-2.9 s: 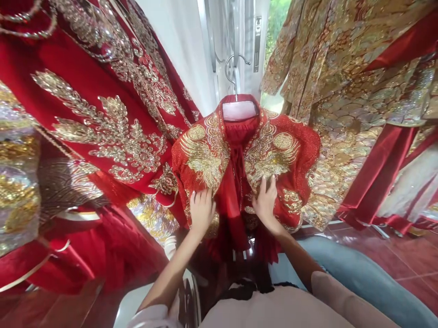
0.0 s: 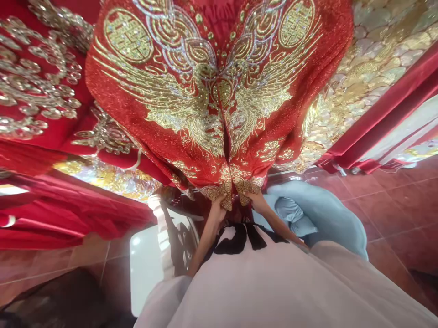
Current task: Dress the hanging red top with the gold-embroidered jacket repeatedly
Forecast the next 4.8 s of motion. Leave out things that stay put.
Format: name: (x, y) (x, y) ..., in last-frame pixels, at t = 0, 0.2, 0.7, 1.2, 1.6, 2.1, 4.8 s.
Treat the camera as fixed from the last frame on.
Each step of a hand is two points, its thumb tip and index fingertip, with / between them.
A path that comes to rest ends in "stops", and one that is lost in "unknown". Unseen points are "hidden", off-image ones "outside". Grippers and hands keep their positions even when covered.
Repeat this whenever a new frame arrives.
red jacket with gold phoenix embroidery: (222, 96) (224, 98) (224, 104) stops
left hand: (227, 194)/(226, 192) (230, 192)/(228, 188) (229, 190)/(225, 184) (231, 191)/(225, 184) (233, 193)/(224, 185) (233, 191)/(226, 187) unknown
right hand: (242, 193)/(243, 186) (239, 192)/(241, 184) (235, 193)/(239, 184) (235, 192)/(239, 184) (235, 190)/(238, 182) (236, 195)/(239, 202) (231, 184)/(236, 181)

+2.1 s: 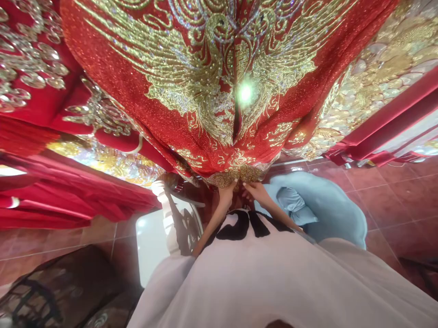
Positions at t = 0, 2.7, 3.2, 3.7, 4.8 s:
right hand: (241, 184)/(244, 191) (236, 173)/(241, 170) (236, 172)/(240, 168) (248, 175)/(250, 176) (238, 177)/(241, 171)

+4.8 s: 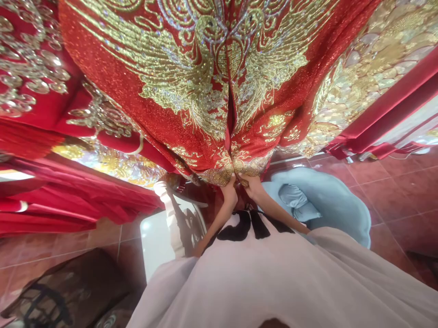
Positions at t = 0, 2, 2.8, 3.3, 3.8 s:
red jacket with gold phoenix embroidery: (227, 82) (231, 92) (230, 95) stops
right hand: (238, 174)/(241, 168) (240, 181)/(247, 186) (242, 179)/(245, 174) stops

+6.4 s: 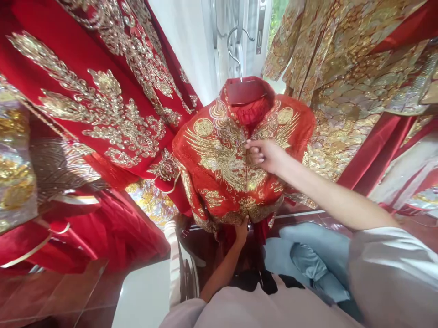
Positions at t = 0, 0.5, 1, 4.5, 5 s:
red jacket with gold phoenix embroidery: (241, 157) (238, 156) (236, 158) (205, 268) (205, 268)
red pleated top with gold trim: (250, 113) (250, 113) (250, 113) (245, 161) (247, 166)
left hand: (251, 215)/(246, 218) (233, 212)/(233, 212) (233, 213)/(235, 214) (140, 219)/(143, 222) (239, 144)/(242, 132)

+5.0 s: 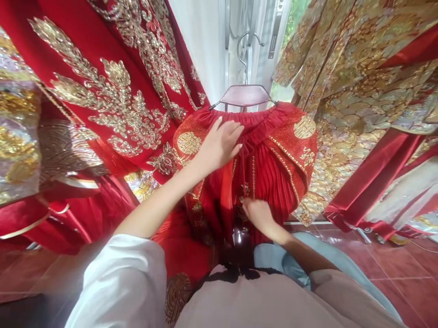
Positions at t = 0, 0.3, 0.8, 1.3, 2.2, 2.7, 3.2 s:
left hand: (239, 146)/(244, 134) (239, 149)/(240, 141) (239, 194)/(237, 191) (244, 172)/(245, 168) (227, 165)/(233, 170) (217, 136)/(202, 129) (174, 107)/(167, 117)
right hand: (247, 203)/(248, 208) (247, 235)/(247, 239) (257, 182)/(255, 183) (243, 163)/(239, 163) (239, 211)/(244, 218) (277, 132)/(285, 128) (328, 90)/(309, 117)

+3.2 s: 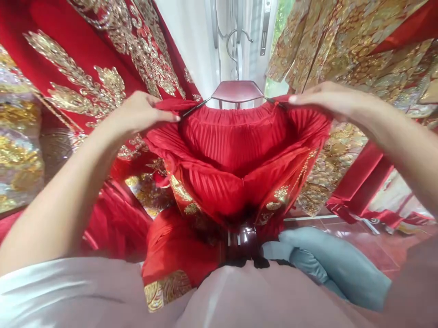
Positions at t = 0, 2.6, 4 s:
red pleated top with gold trim: (236, 164) (230, 176) (261, 159)
left hand: (168, 107)/(163, 118) (160, 80)/(154, 82) (281, 98)/(265, 102)

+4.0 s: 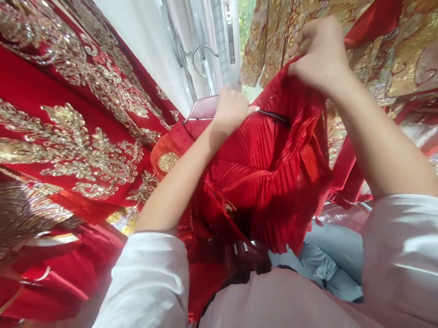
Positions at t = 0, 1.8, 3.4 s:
red pleated top with gold trim: (250, 169) (232, 185) (231, 185)
left hand: (258, 106)/(243, 111) (190, 123)/(187, 124) (181, 106)/(175, 95)
right hand: (293, 68)/(290, 59) (246, 116)/(253, 115) (266, 113)/(265, 113)

